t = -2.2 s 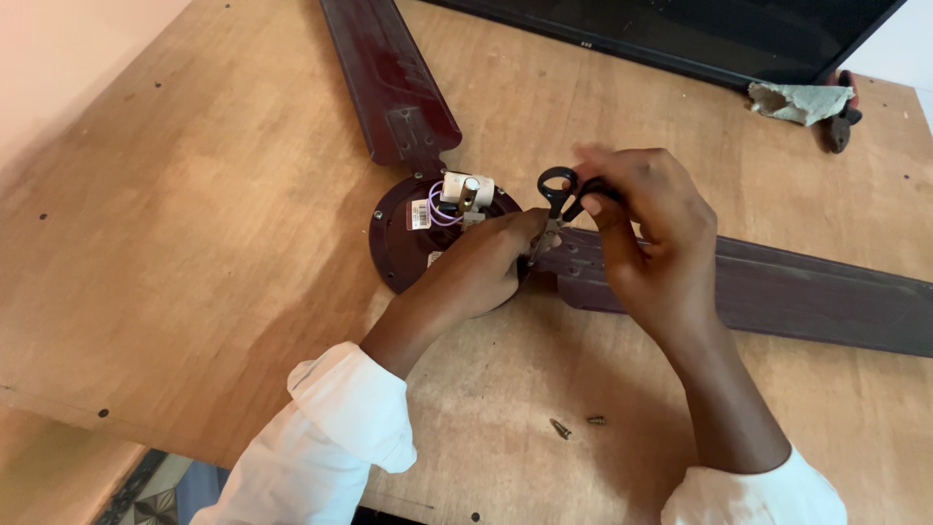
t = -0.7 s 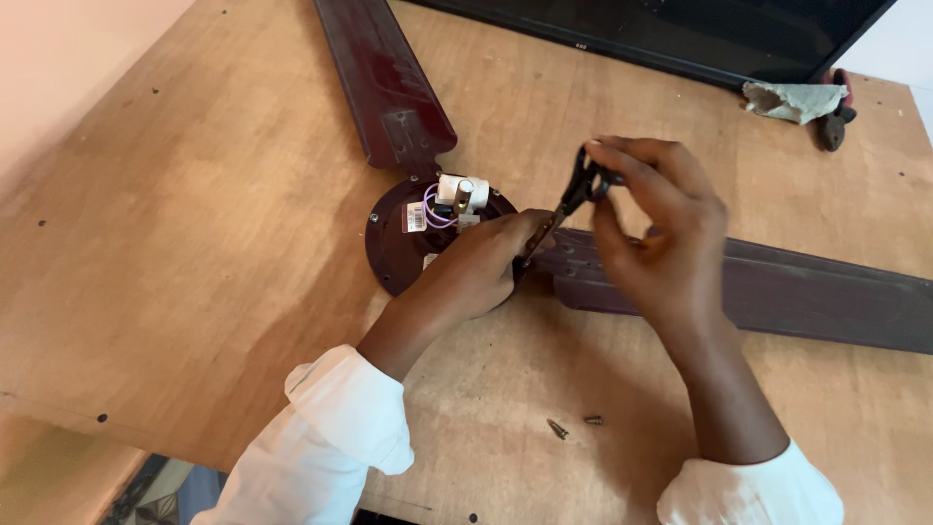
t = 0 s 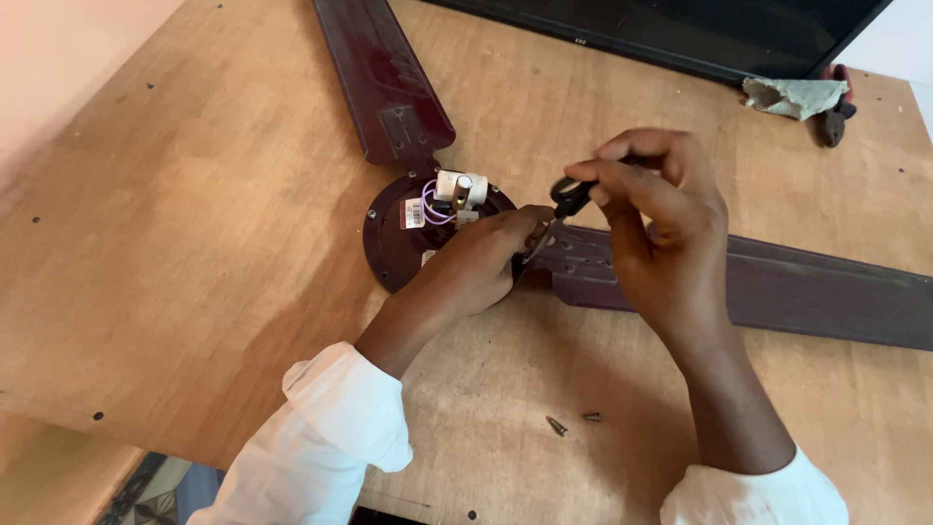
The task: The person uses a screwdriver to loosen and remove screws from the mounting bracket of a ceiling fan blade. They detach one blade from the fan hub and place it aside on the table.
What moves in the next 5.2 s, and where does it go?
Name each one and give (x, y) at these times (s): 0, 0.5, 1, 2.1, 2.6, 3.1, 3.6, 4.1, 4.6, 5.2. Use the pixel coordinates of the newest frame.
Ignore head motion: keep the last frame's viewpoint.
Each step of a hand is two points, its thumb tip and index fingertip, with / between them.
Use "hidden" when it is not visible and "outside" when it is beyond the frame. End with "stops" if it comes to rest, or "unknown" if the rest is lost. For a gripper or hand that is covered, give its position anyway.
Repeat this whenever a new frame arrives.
right hand: (600, 188)/(575, 169) (601, 169)/(590, 153) (613, 177)/(602, 157) (619, 193)/(584, 167) (567, 213)/(565, 215) (628, 179)/(598, 147) (586, 185)/(604, 173) (565, 195)/(590, 142) (590, 191)/(589, 145) (606, 190)/(583, 167)

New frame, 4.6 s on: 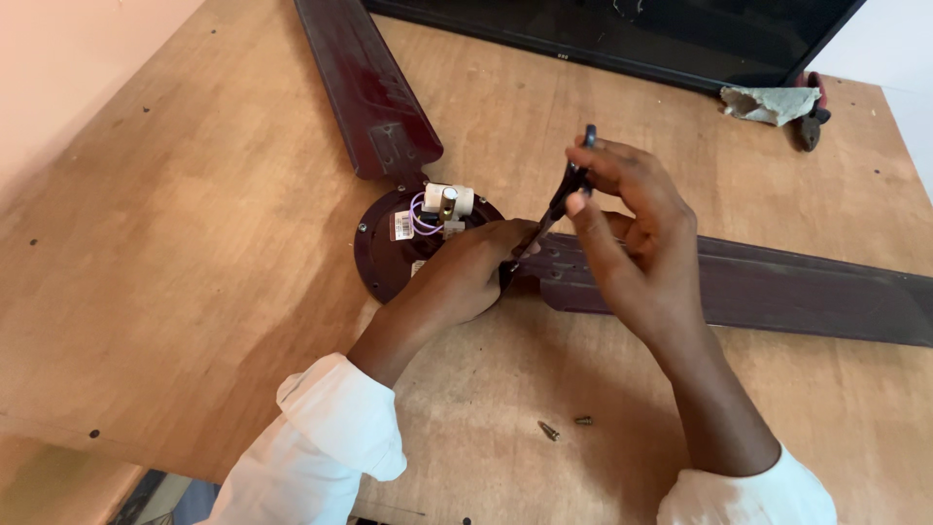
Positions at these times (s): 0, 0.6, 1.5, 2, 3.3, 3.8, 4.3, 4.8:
black-handled scissors: (557, 207) (549, 221) (551, 218) (569, 223) (620, 222) (610, 222) (614, 212) (572, 203)
small metal screw: (513, 267) (510, 266) (516, 267) (518, 266) (572, 409) (574, 402) (584, 415) (584, 415)
left hand: (501, 264)/(537, 233) (500, 263)/(537, 232) (499, 269)/(537, 244) (504, 266)/(544, 232) (568, 423)/(562, 414) (569, 425)/(570, 411) (568, 304)/(576, 305) (513, 232)/(552, 196)
right hand: (574, 199)/(572, 155) (590, 197)/(567, 176) (579, 204)/(560, 170) (608, 215)/(590, 181) (656, 208)/(656, 160) (641, 208)/(635, 166) (649, 196)/(653, 154) (602, 187)/(615, 141)

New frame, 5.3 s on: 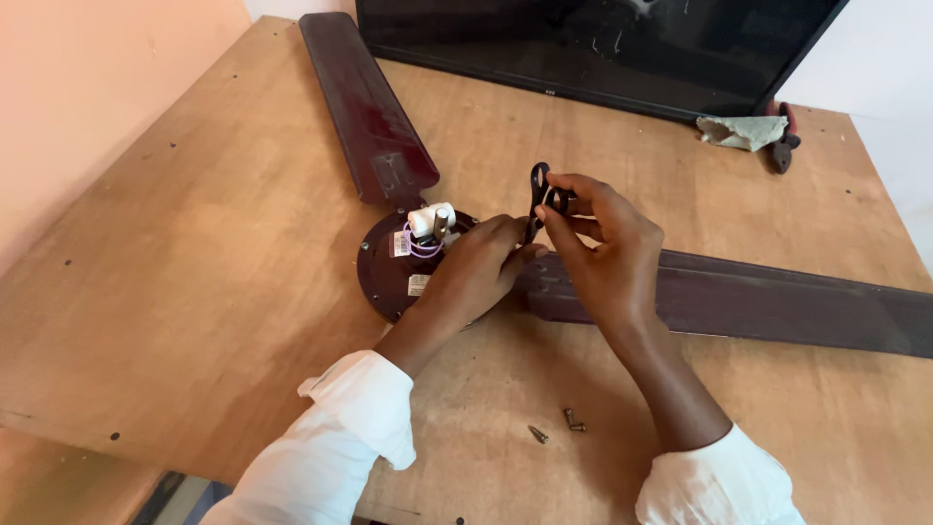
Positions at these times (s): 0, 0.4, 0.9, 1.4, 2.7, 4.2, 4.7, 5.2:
black-handled scissors: (536, 216) (543, 197) (539, 205) (542, 206) (537, 201) (526, 210) (521, 206) (533, 215)
left hand: (541, 249)/(531, 227) (525, 246)/(522, 225) (522, 245)/(523, 231) (520, 245)/(522, 227) (515, 247)/(520, 227) (502, 256)/(510, 246) (492, 249)/(509, 227) (491, 253)/(515, 226)
right hand: (544, 210)/(556, 175) (532, 196)/(554, 161) (536, 184)/(546, 163) (541, 188)/(545, 168) (521, 178)/(553, 163) (553, 173)/(542, 158) (553, 172)/(544, 155) (562, 166)/(546, 163)

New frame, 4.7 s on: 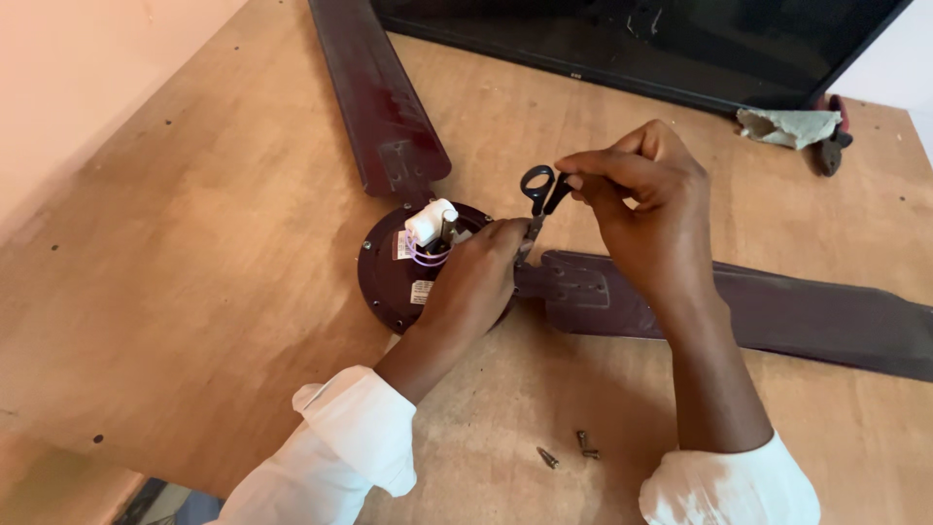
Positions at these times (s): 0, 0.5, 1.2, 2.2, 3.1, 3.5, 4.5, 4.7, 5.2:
right hand: (576, 176)/(567, 158) (586, 169)/(569, 167) (581, 173)/(568, 127) (578, 177)/(550, 151) (555, 175)/(549, 158) (557, 177)/(548, 158) (553, 171)/(545, 161) stops

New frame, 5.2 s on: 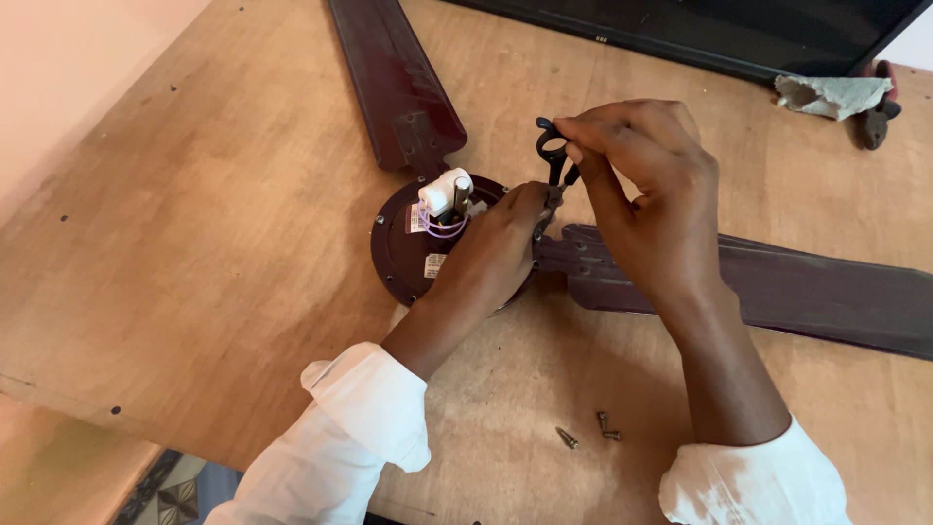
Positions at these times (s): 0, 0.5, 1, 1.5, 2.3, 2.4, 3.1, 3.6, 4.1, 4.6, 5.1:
left hand: (522, 232)/(542, 198) (521, 229)/(546, 194) (519, 231)/(543, 197) (521, 232)/(541, 196) (524, 228)/(551, 192) (528, 229)/(550, 195) (520, 237)/(547, 191) (516, 235)/(549, 192) (524, 237)/(544, 188) (530, 227)/(553, 178) (523, 227)/(552, 171)
right hand: (575, 143)/(565, 128) (571, 140)/(562, 120) (581, 146)/(559, 123) (544, 168)/(566, 140) (595, 136)/(574, 130) (594, 138)/(575, 135) (563, 169)/(572, 133) (622, 158)/(569, 142) (564, 159)/(559, 127) (563, 158)/(568, 107) (558, 161)/(570, 115)

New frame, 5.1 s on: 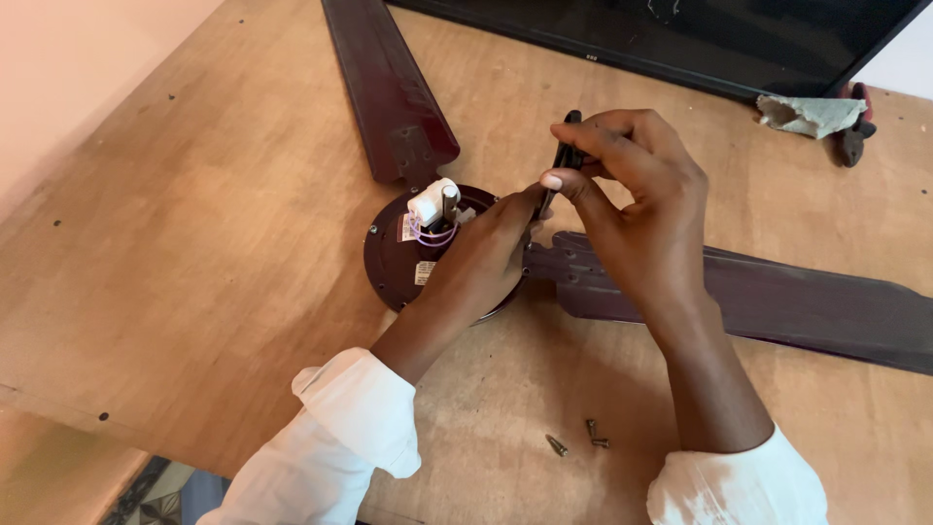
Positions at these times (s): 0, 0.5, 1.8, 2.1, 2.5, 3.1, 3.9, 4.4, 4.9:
right hand: (547, 173)/(559, 129) (543, 176)/(553, 127) (587, 140)/(581, 118) (598, 155)/(584, 144) (539, 192)/(544, 147) (580, 169)/(558, 154) (593, 157)/(571, 160) (600, 169)/(566, 129) (562, 173)/(566, 152)

